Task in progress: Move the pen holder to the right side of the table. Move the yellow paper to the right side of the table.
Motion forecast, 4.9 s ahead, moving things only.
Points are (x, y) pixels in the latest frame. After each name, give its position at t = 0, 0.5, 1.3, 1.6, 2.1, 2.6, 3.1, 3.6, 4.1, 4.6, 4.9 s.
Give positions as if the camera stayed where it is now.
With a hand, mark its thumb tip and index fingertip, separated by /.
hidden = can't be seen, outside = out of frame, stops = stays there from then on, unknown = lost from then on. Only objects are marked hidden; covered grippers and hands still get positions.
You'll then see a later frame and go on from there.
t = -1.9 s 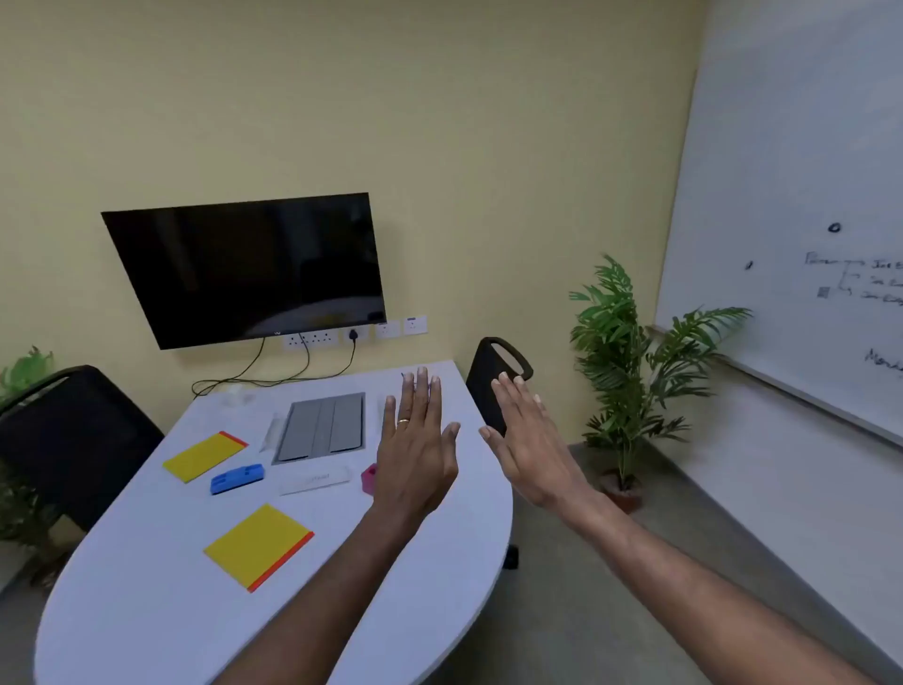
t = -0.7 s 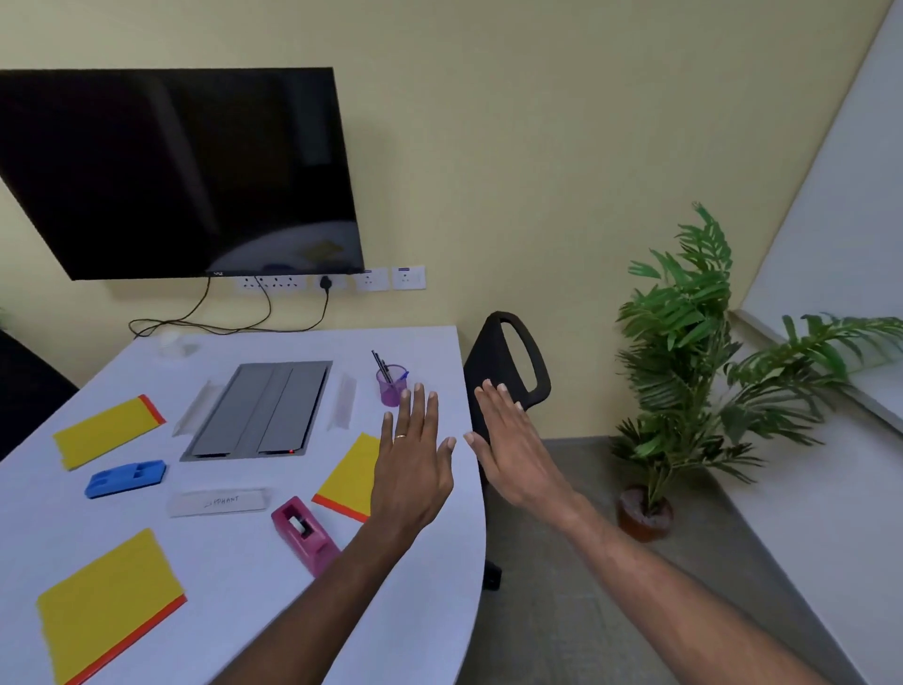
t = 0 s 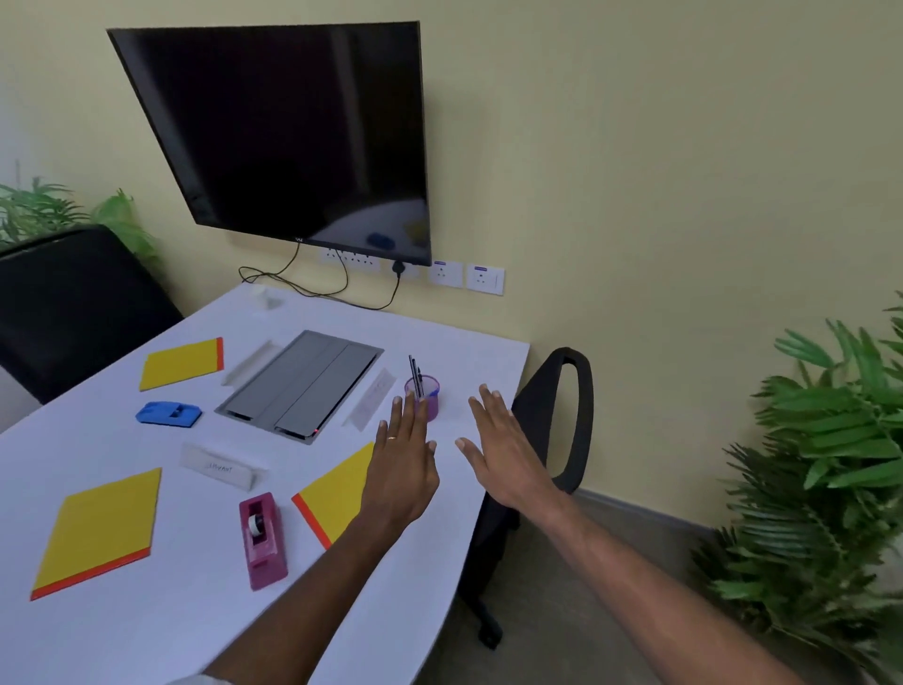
purple mesh pen holder: (423, 395) (423, 395) (422, 394) (421, 383) (415, 320) (407, 319) stops
yellow paper pad with red binding: (336, 496) (336, 496) (336, 496) (336, 496) (336, 496) (336, 496) (336, 496) (336, 496) (336, 496) (361, 501) (369, 489)
left hand: (428, 438)/(418, 396) (413, 397)/(401, 369) (411, 392)/(405, 394) (409, 380)/(407, 379) (401, 318)/(401, 318) (394, 315)/(393, 313) (395, 319)/(388, 317) (389, 365)/(377, 358) (354, 461)/(329, 454) (359, 506)/(326, 505) (343, 494)/(311, 496)
right hand: (461, 433)/(475, 392) (448, 374)/(452, 351) (440, 377)/(438, 376) (436, 369)/(434, 366) (428, 312)/(427, 310) (422, 315)/(420, 313) (428, 331)/(428, 323) (399, 366)/(395, 353) (371, 442)/(366, 427) (383, 473)/(386, 454) (394, 457)/(394, 445)

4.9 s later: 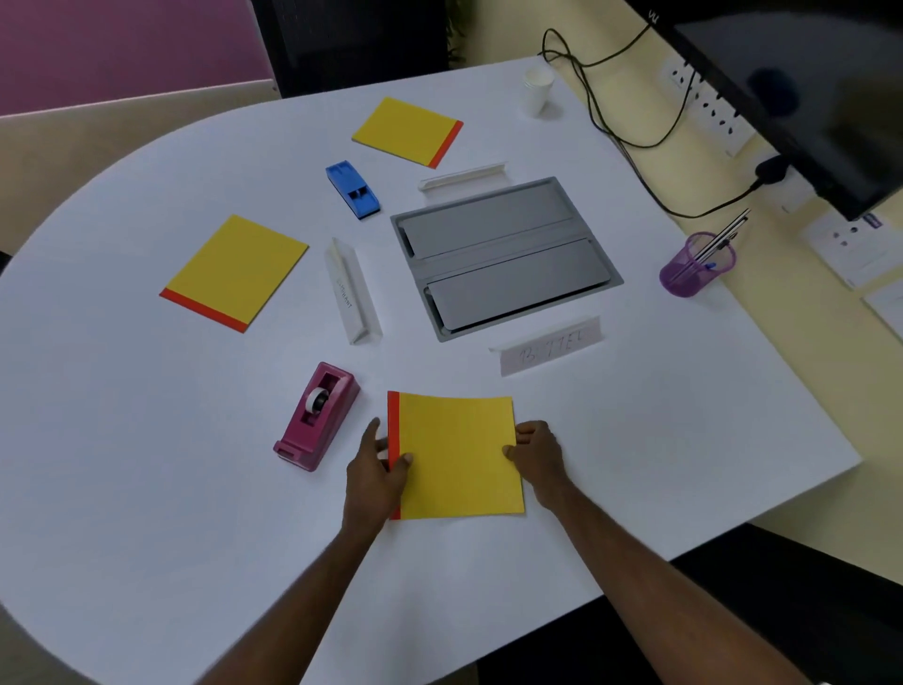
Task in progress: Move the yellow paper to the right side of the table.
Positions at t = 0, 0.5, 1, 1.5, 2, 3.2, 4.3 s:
yellow paper pad with red binding: (454, 455) (465, 436) (491, 393) (505, 312) (569, 263) (617, 209) (621, 203)
left hand: (411, 456)/(384, 421) (428, 418)/(427, 384) (447, 422)/(445, 402) (480, 342)/(476, 325) (534, 278)/(529, 270) (516, 279)/(513, 254) (519, 279)/(514, 255)
right hand: (506, 455)/(521, 435) (511, 392)/(506, 367) (544, 364)/(533, 351) (550, 357)/(547, 341) (591, 307)/(599, 286) (601, 239)/(615, 219) (597, 229)/(603, 209)

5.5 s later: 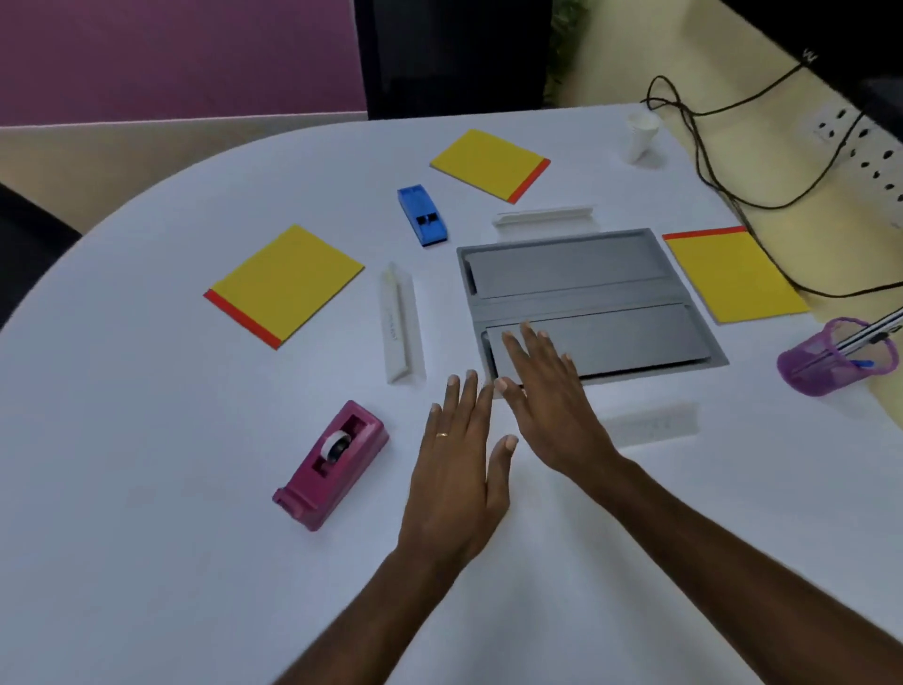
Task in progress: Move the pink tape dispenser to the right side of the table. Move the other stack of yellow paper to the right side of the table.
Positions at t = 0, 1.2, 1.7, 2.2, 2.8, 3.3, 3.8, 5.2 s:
pink tape dispenser: (332, 463) (351, 456) (516, 427) (759, 437) (856, 431) (857, 410) stops
left hand: (507, 439)/(479, 379) (336, 516)/(306, 462) (500, 494)/(476, 426) (771, 489)/(748, 432) (840, 458)/(824, 426) (841, 445)/(825, 399) (830, 436)/(811, 392) (239, 326)/(239, 295)
right hand: (494, 382)/(502, 333) (390, 457)/(392, 408) (549, 438)/(574, 387) (830, 457)/(847, 426) outside outside (834, 451)/(873, 423) (248, 335)/(280, 299)

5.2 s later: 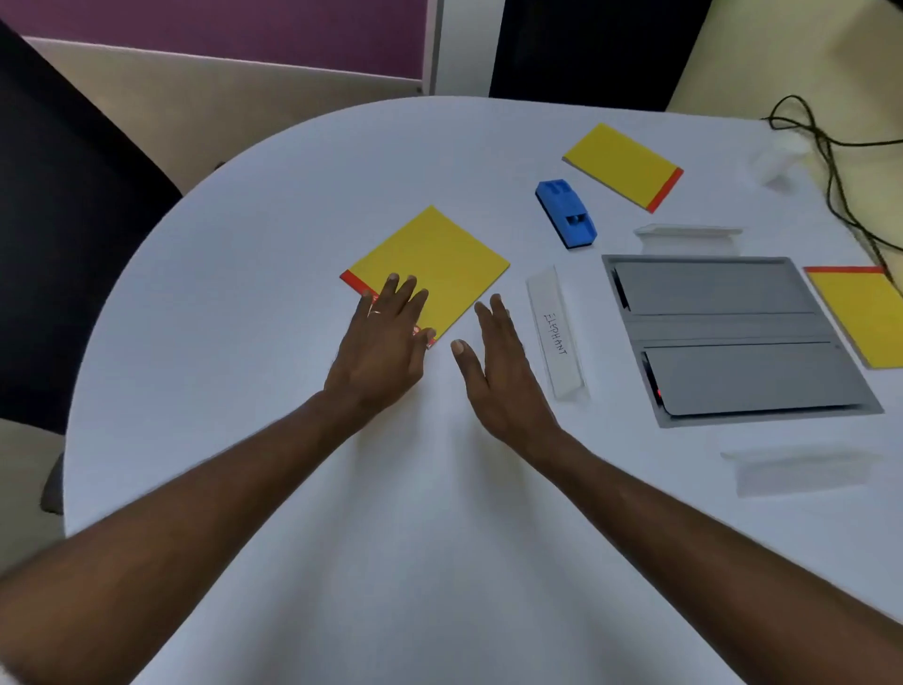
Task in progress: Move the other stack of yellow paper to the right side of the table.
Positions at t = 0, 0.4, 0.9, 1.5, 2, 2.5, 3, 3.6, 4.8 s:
yellow paper pad with red binding: (427, 273) (429, 270) (408, 273) (424, 315) (496, 379) (692, 394) (828, 425) outside (883, 314)
left hand: (424, 326)/(417, 289) (388, 301)/(363, 265) (357, 285)/(348, 272) (401, 363)/(393, 337) (404, 366)/(428, 357) (663, 469)/(632, 400) (768, 443)/(745, 404) (902, 435)/(845, 399) (748, 371)/(740, 337)
right hand: (455, 343)/(478, 302) (414, 361)/(425, 330) (428, 341)/(437, 325) (459, 361)/(475, 353) (610, 413)/(609, 381) (782, 460)/(769, 444) outside/(899, 453) outside (902, 348)/outside

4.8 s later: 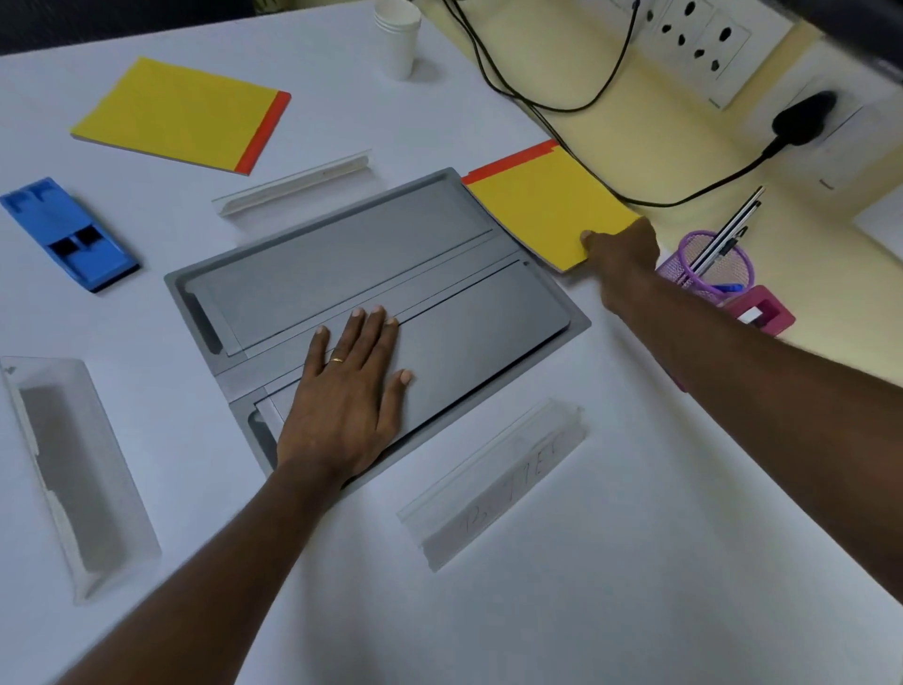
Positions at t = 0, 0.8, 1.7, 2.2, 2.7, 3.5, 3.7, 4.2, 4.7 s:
left hand: (401, 369)/(387, 318) (404, 368)/(388, 317) (402, 370)/(386, 319) (381, 387)/(360, 326) unknown
right hand: (579, 239)/(616, 225) (536, 235)/(524, 209) (532, 239)/(537, 209) (494, 327)/(511, 268) outside unknown

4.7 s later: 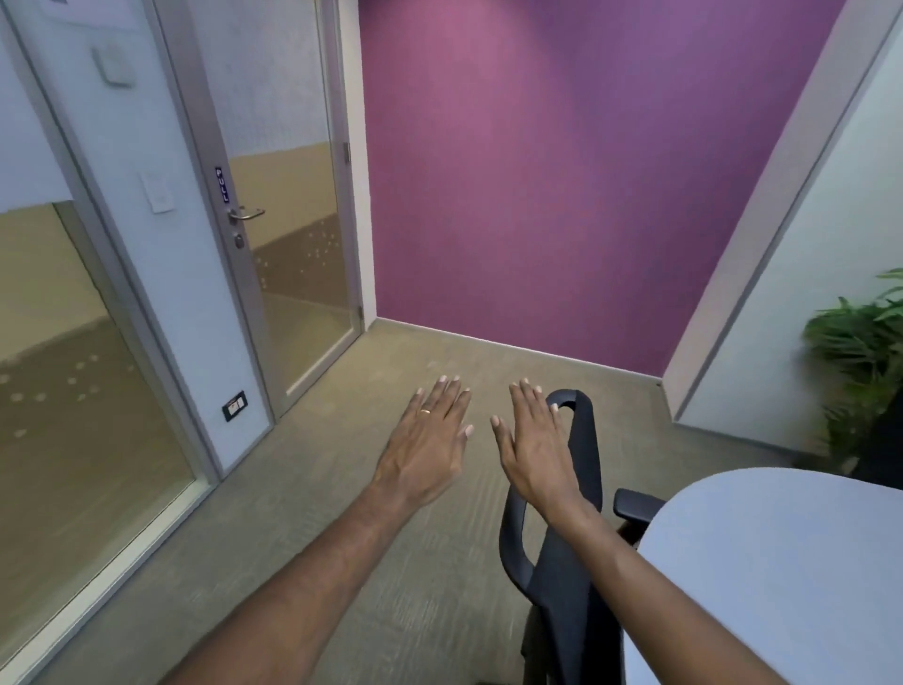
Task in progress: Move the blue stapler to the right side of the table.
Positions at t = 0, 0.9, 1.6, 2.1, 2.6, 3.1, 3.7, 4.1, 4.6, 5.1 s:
left hand: (468, 424)/(465, 382) (530, 295)/(536, 275) (645, 298)/(663, 288) (727, 321)/(753, 315) (834, 345)/(867, 344) outside outside outside outside outside
right hand: (499, 416)/(517, 383) (552, 306)/(575, 297) (661, 314)/(693, 314) (742, 341)/(782, 349) (846, 371)/(895, 385) (900, 391)/outside outside outside outside outside

